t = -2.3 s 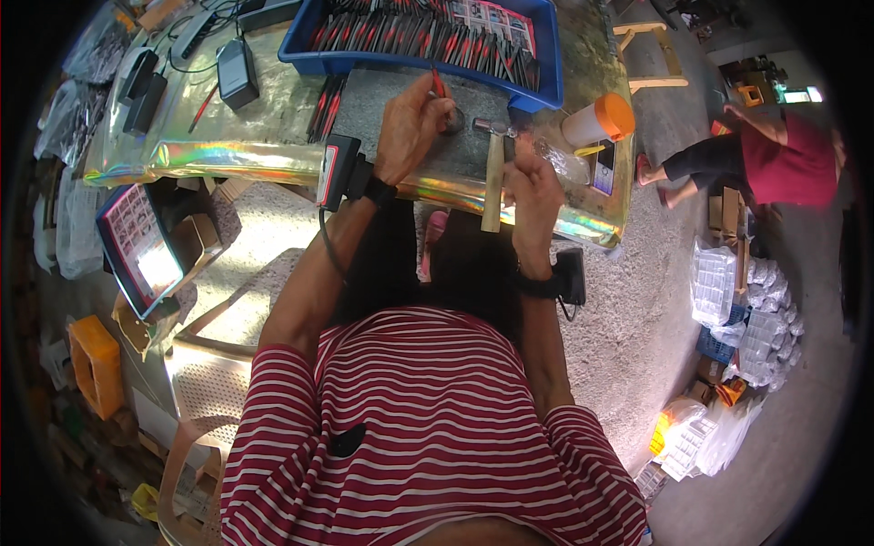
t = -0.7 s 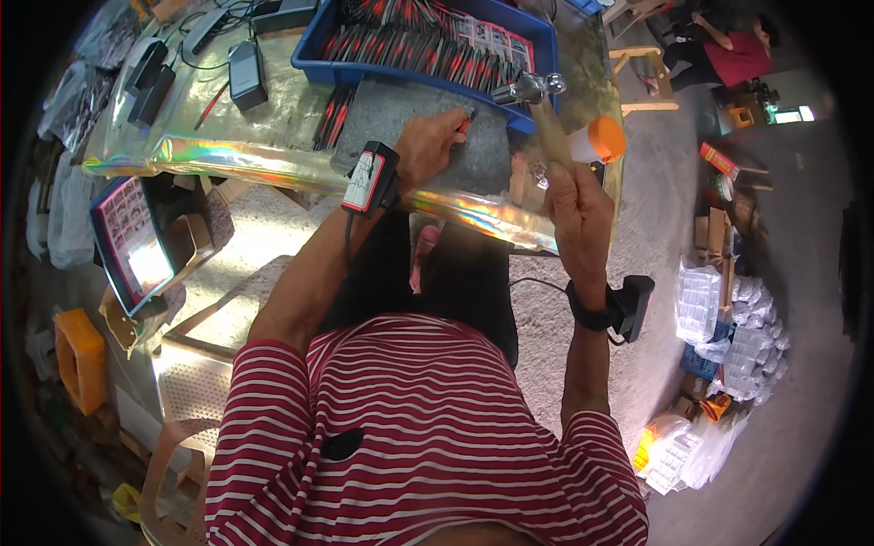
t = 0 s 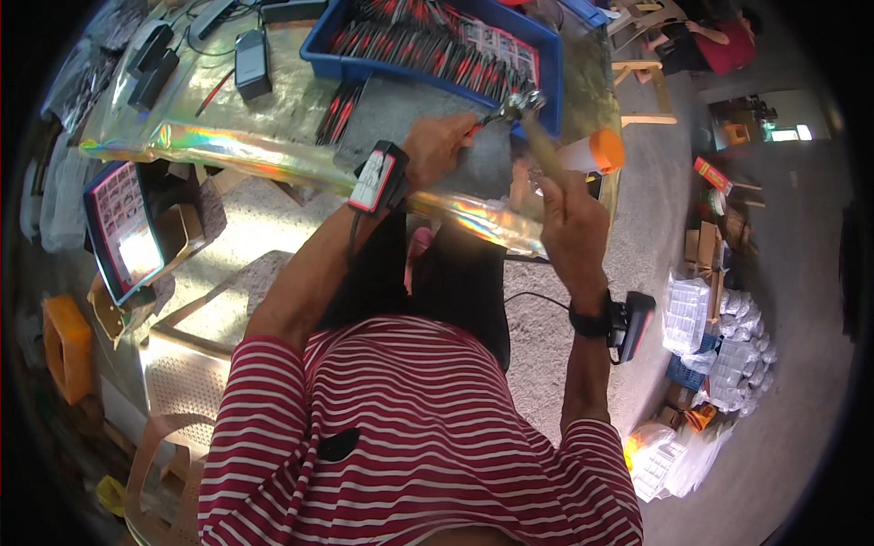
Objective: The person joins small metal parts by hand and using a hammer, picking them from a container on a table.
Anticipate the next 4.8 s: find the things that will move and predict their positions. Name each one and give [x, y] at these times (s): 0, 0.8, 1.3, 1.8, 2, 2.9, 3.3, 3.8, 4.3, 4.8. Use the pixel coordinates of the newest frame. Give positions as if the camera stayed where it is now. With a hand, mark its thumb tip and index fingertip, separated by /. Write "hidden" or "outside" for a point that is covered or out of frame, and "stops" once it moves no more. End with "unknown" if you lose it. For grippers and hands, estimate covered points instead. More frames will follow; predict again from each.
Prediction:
wooden-handled ball-peen hammer: [541, 143] [524, 176] [497, 184] [506, 187] [503, 188] [495, 186] stops
red and black metal tweezers: [471, 131] [471, 128] [488, 50] hidden hidden hidden hidden hidden hidden hidden
red and black metal tweezers: hidden hidden hidden hidden hidden hidden hidden hidden [325, 113] [298, 101]
left hand: [467, 136]/[465, 130] [467, 139]/[463, 133] [486, 67]/[480, 56] [490, 81]/[489, 71] [491, 81]/[491, 72] [311, 103]/[310, 93] [297, 119]/[299, 112] [331, 115]/[323, 105] [317, 111]/[317, 110] [301, 109]/[298, 106]
right hand: [543, 175]/[551, 163] [518, 198]/[508, 219] [487, 203]/[469, 219] [510, 214]/[498, 230] [496, 214]/[485, 225] [533, 190]/[533, 189] [536, 190]/[537, 191] [528, 184]/[538, 185] [536, 185]/[536, 190] [538, 183]/[540, 181]

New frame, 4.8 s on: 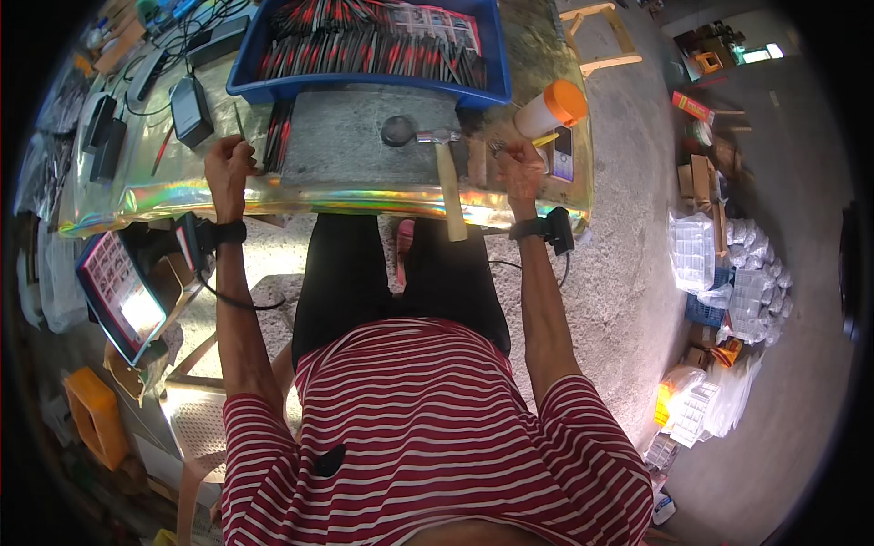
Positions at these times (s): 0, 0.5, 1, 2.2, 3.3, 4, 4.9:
wooden-handled ball-peen hammer: [448, 175] [448, 175] [448, 175] [448, 175] [448, 175] [444, 173] [461, 157]
red and black metal tweezers: [242, 134] [352, 128] [393, 158] [362, 159] [378, 106] [386, 104] [389, 105]
left hand: [246, 141]/[244, 138] [367, 154]/[372, 129] [398, 161]/[407, 158] [396, 161]/[400, 156] [393, 116]/[394, 118] stops
right hand: [504, 153]/[505, 151] [483, 144]/[482, 145] [447, 170]/[448, 168] [434, 174]/[433, 175] [485, 188]/[475, 185] [456, 186]/[438, 195] [472, 177]/[461, 189]

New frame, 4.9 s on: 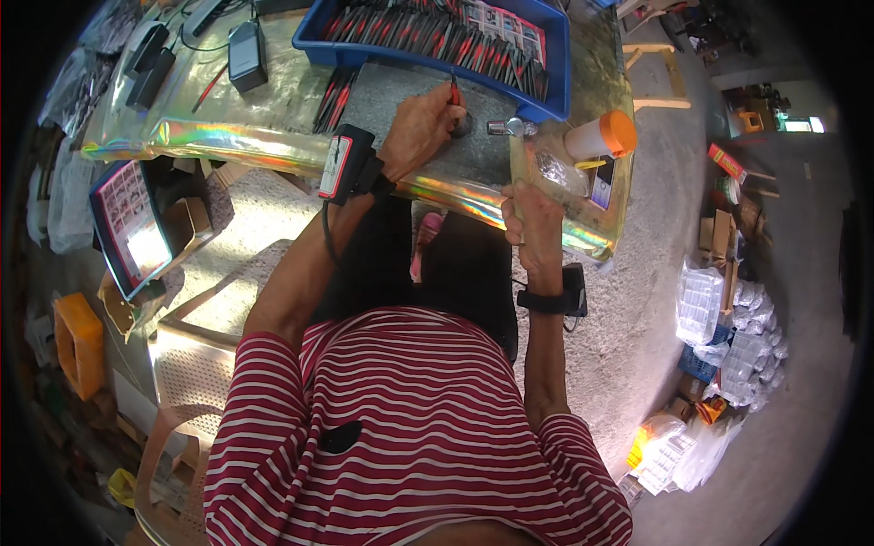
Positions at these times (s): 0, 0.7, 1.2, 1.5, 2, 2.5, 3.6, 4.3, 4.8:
wooden-handled ball-peen hammer: [519, 162] [527, 144] [533, 129] [650, 104] [671, 122] [528, 152] [490, 179] stops
red and black metal tweezers: [455, 96] [468, 104] [474, 112] [473, 112] [478, 112] [466, 104] hidden hidden hidden
left hand: [460, 109]/[458, 109] [465, 114]/[463, 113] [473, 121]/[467, 116] [472, 121]/[465, 115] [467, 120]/[471, 112] [463, 119]/[464, 111] [532, 78]/[522, 70] [528, 74]/[528, 69] [316, 102]/[313, 93]
right hand: [521, 184]/[506, 193] [536, 174]/[522, 190] [540, 169]/[548, 160] [634, 173]/[628, 158] [622, 172]/[621, 165] [523, 179]/[512, 198] [546, 190]/[543, 189] [540, 180]/[543, 183] [540, 177]/[546, 182]

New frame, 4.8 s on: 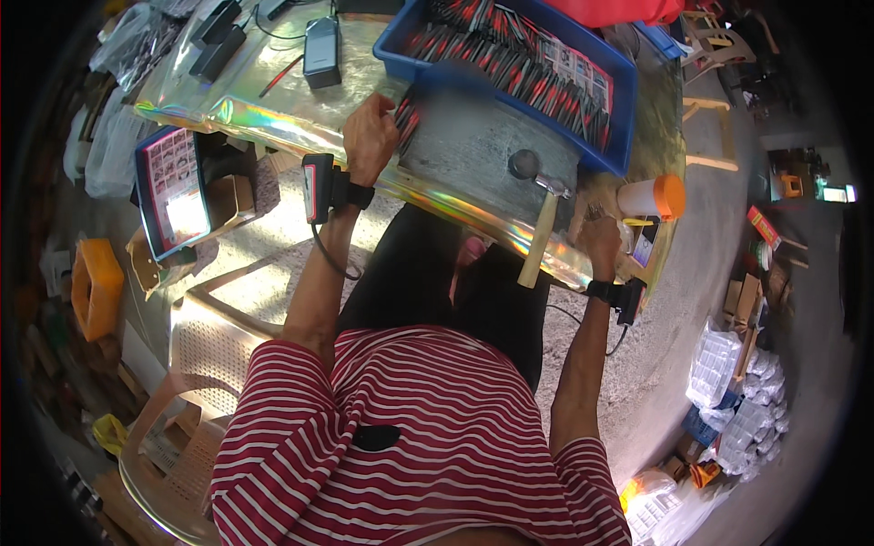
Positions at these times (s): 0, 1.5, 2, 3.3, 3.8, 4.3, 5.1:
red and black metal tweezers: hidden hidden [417, 127] [538, 197] [506, 196] [504, 159] [512, 132]
left hand: [387, 114]/[385, 104] [385, 121]/[386, 119] [430, 141]/[430, 139] [553, 203]/[564, 204] [544, 216]/[548, 226] [522, 173]/[524, 176] [521, 150]/[522, 147]
right hand: [587, 224]/[592, 229] [598, 227]/[599, 219] [611, 230]/[602, 221] [586, 226]/[585, 222] [562, 232]/[560, 232] [541, 200]/[532, 185] [543, 241]/[528, 245]

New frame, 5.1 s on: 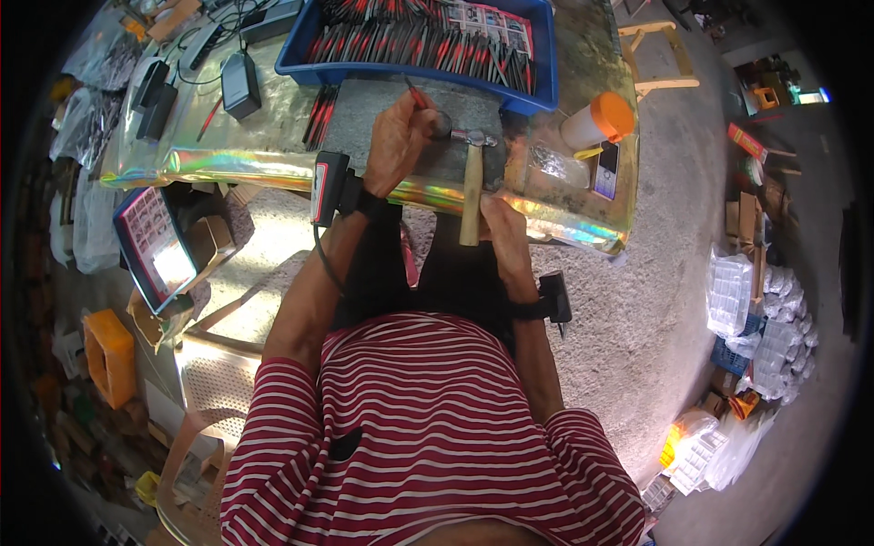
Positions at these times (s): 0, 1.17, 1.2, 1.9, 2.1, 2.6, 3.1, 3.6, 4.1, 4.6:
wooden-handled ball-peen hammer: [472, 179] [520, 120] [522, 115] [511, 123] [534, 104] [537, 118] [478, 171] [478, 182] stops
red and black metal tweezers: [418, 100] [451, 112] [447, 113] [454, 113] [452, 115] [450, 109] hidden hidden hidden hidden
left hand: [432, 114]/[432, 111] [440, 127]/[442, 121] [441, 126]/[444, 121] [446, 128]/[449, 120] [442, 127]/[446, 118] [438, 124]/[445, 114] [493, 74]/[487, 73] [530, 72]/[518, 70] [536, 77]/[530, 73] [380, 57]/[382, 56]
right hand: [486, 199]/[475, 207] [520, 157]/[513, 167] [523, 153]/[517, 162] [517, 158]/[528, 148] [533, 151]/[546, 141] [524, 155]/[532, 157] [476, 181]/[465, 196] [525, 184]/[521, 186] [535, 174]/[534, 171] [534, 177]/[539, 174]

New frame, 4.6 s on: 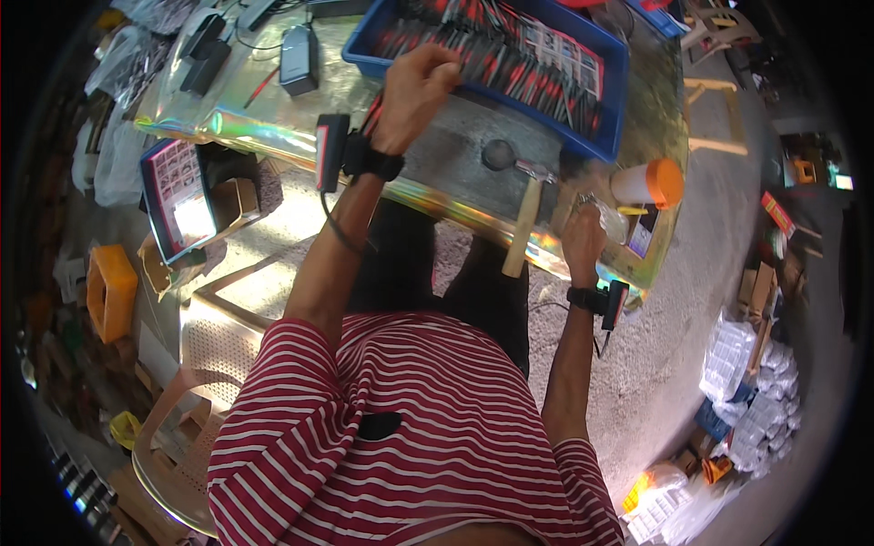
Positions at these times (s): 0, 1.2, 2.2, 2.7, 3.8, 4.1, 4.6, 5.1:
red and black metal tweezers: hidden hidden [502, 178] [495, 177] [494, 180] [488, 174] [481, 143] [493, 123]
left hand: [455, 69]/[456, 67] [363, 115]/[362, 110] [499, 175]/[515, 176] [502, 178]/[518, 186] [501, 180]/[521, 184] [507, 183]/[513, 184] [504, 162]/[505, 161] [506, 138]/[507, 140]
right hand: [574, 215]/[579, 213] [585, 208]/[584, 208] [548, 212]/[543, 210] [547, 212]/[545, 211] [549, 212]/[547, 211] [542, 211]/[539, 214] [522, 195]/[514, 184] [555, 215]/[548, 206]

